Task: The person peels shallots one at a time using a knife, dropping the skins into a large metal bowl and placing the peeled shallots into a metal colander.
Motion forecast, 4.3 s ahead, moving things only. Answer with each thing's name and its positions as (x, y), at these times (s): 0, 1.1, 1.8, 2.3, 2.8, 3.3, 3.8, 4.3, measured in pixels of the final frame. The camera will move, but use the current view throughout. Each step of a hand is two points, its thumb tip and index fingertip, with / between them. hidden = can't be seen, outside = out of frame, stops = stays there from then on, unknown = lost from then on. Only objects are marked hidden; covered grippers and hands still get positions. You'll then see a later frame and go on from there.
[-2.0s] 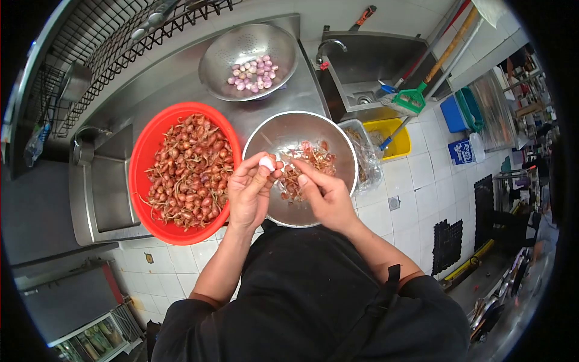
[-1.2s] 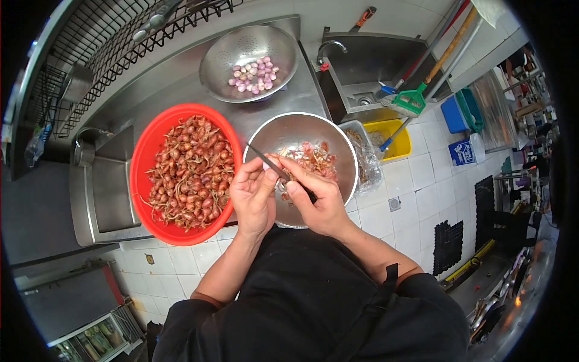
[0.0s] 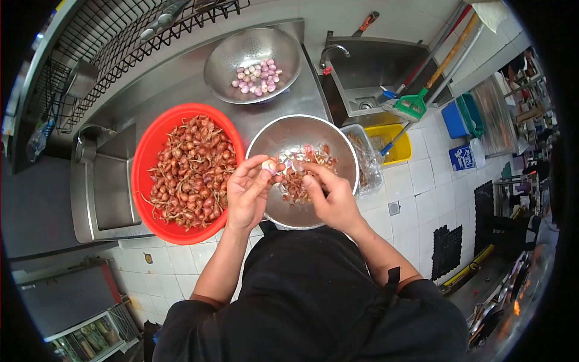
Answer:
small black-handled knife: (295, 166) (278, 170) (287, 160) (310, 156) (307, 167) (302, 170) (298, 173) (296, 170)
left hand: (266, 170)/(265, 154) (276, 181)/(269, 161) (276, 179)/(271, 158) (259, 167)/(267, 151) (234, 98)/(241, 91) (186, 147)/(182, 143) (186, 148)/(181, 139) (197, 159)/(199, 147)
right hand: (307, 178)/(304, 167) (295, 185)/(287, 161) (301, 179)/(292, 163) (316, 167)/(313, 171) (313, 175)/(314, 167) (309, 175)/(308, 186) (309, 180)/(312, 184) (304, 185)/(299, 174)

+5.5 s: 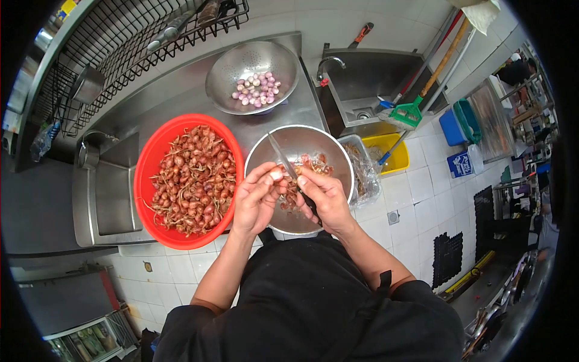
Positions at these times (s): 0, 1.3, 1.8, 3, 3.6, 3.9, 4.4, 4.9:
small black-handled knife: (289, 168) (276, 180) (285, 170) (276, 182) (282, 179) (273, 182) (281, 165) (289, 162)
left hand: (267, 176)/(273, 162) (275, 189)/(267, 173) (267, 180)/(269, 162) (264, 175)/(267, 158) (264, 179)/(261, 161) (265, 180)/(264, 161) (268, 183)/(267, 161) (272, 180)/(270, 159)
right hand: (300, 179)/(290, 169) (288, 195)/(285, 175) (295, 181)/(288, 171) (286, 192)/(293, 184) (289, 188)/(281, 167) (287, 192)/(280, 169) (295, 180)/(286, 165) (298, 178)/(292, 164)

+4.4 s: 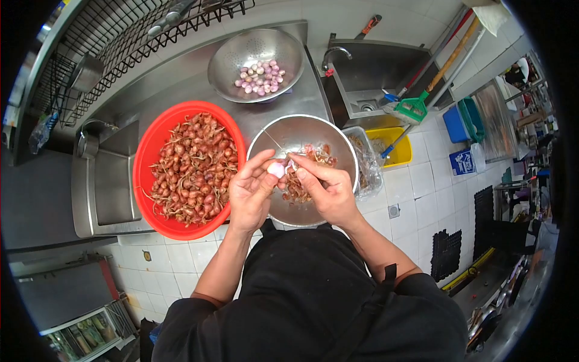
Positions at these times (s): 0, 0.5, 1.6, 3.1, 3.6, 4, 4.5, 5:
small black-handled knife: (286, 156) (294, 152) (326, 154) (299, 140) (276, 170) (285, 170) (288, 154) (306, 156)
small shallot: (276, 170) (278, 168) (303, 169) (254, 158) (271, 165) stops
left hand: (272, 174)/(271, 150) (276, 171)/(274, 149) (304, 172)/(290, 153) (247, 161)/(251, 143) (271, 171)/(268, 150) (272, 171)/(268, 153) (274, 175)/(268, 157) (272, 170)/(267, 156)
right hand: (300, 171)/(292, 155) (303, 169)/(297, 155) (339, 166)/(326, 152) (304, 154)/(299, 135) (291, 183)/(282, 161) (297, 181)/(292, 155) (301, 173)/(295, 152) (309, 168)/(301, 154)

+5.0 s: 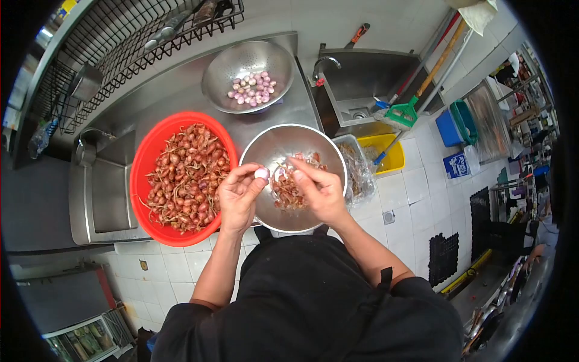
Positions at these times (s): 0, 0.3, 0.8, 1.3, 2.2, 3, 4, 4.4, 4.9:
small black-handled knife: (293, 163) (300, 158) (299, 162) (273, 176) (273, 173) (282, 173) (271, 177) (272, 164) (278, 164)
small shallot: (261, 174) (230, 91) hidden hidden hidden hidden hidden hidden hidden
small shallot: hidden hidden hidden (225, 166) (269, 181) (272, 175) (267, 174) stops
left hand: (261, 177)/(256, 164) (229, 87)/(231, 90) (177, 157)/(168, 152) (221, 167)/(220, 154) (273, 186)/(262, 174) (269, 172)/(271, 159) (263, 177)/(259, 159) (259, 173)/(256, 153) (261, 172)/(262, 157)
right hand: (296, 175)/(288, 161) (305, 172)/(299, 176) (303, 173)/(308, 175) (285, 189)/(280, 174) (286, 188)/(280, 170) (293, 178)/(282, 169) (281, 190)/(277, 166) (283, 178)/(274, 162) (291, 171)/(279, 163)

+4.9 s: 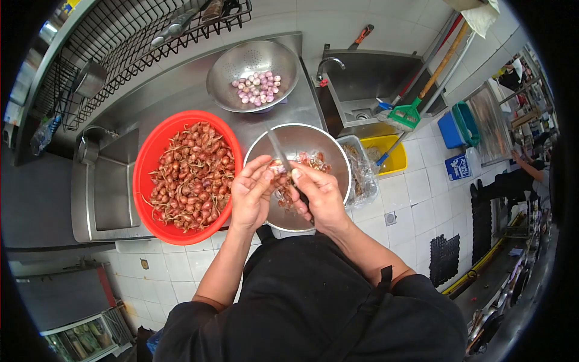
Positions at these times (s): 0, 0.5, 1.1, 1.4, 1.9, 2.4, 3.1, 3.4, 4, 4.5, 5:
small black-handled knife: (284, 162) (294, 166) (281, 169) (277, 180) (285, 167) (279, 178) (285, 162) (296, 160) (303, 160) (308, 158) (311, 165)
small shallot: (275, 169) (265, 172) (274, 174) (273, 173) (275, 173) (274, 176) (274, 173) (275, 175) (277, 177) (275, 177) (260, 171)
left hand: (267, 170)/(268, 155) (254, 170)/(265, 156) (272, 176)/(276, 160) (272, 176)/(275, 162) (276, 180)/(275, 161) (277, 181)/(277, 165) (271, 179)/(275, 156) (267, 178)/(275, 159) (272, 178)/(278, 163) (262, 176)/(273, 162) (249, 166)/(259, 160)
right hand: (297, 170)/(285, 162) (306, 177)/(301, 168) (292, 180)/(285, 162) (291, 187)/(284, 164) (299, 183)/(291, 159) (291, 187)/(284, 164) (297, 175)/(288, 160) (306, 170)/(293, 161) (309, 167)/(300, 155) (315, 171)/(311, 158) (317, 175)/(315, 172)

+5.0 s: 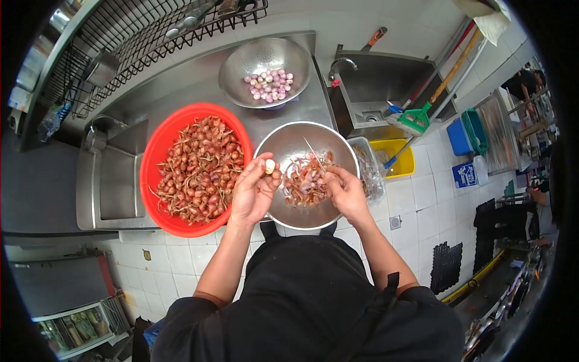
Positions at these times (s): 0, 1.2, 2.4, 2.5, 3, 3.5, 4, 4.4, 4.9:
small black-handled knife: (320, 164) (320, 180) (288, 174) (289, 174) (294, 161) (290, 171) (290, 169) (294, 166) (302, 149)
small shallot: (270, 167) (263, 80) (283, 166) (283, 166) (286, 167) (285, 167) (286, 165) (285, 167) (279, 162)
left hand: (260, 161)/(269, 155) (260, 75)/(260, 73) (281, 173)/(277, 157) (283, 173)/(279, 157) (284, 174)/(277, 155) (285, 174)/(281, 158) (285, 172)/(282, 154) (284, 170)/(277, 155) (269, 165)/(274, 149)
right hand: (326, 174)/(324, 170) (326, 184)/(321, 180) (302, 188)/(294, 159) (301, 189)/(294, 159) (309, 180)/(300, 162) (307, 185)/(299, 162) (304, 181)/(295, 157) (302, 179)/(291, 160) (310, 165)/(300, 150)

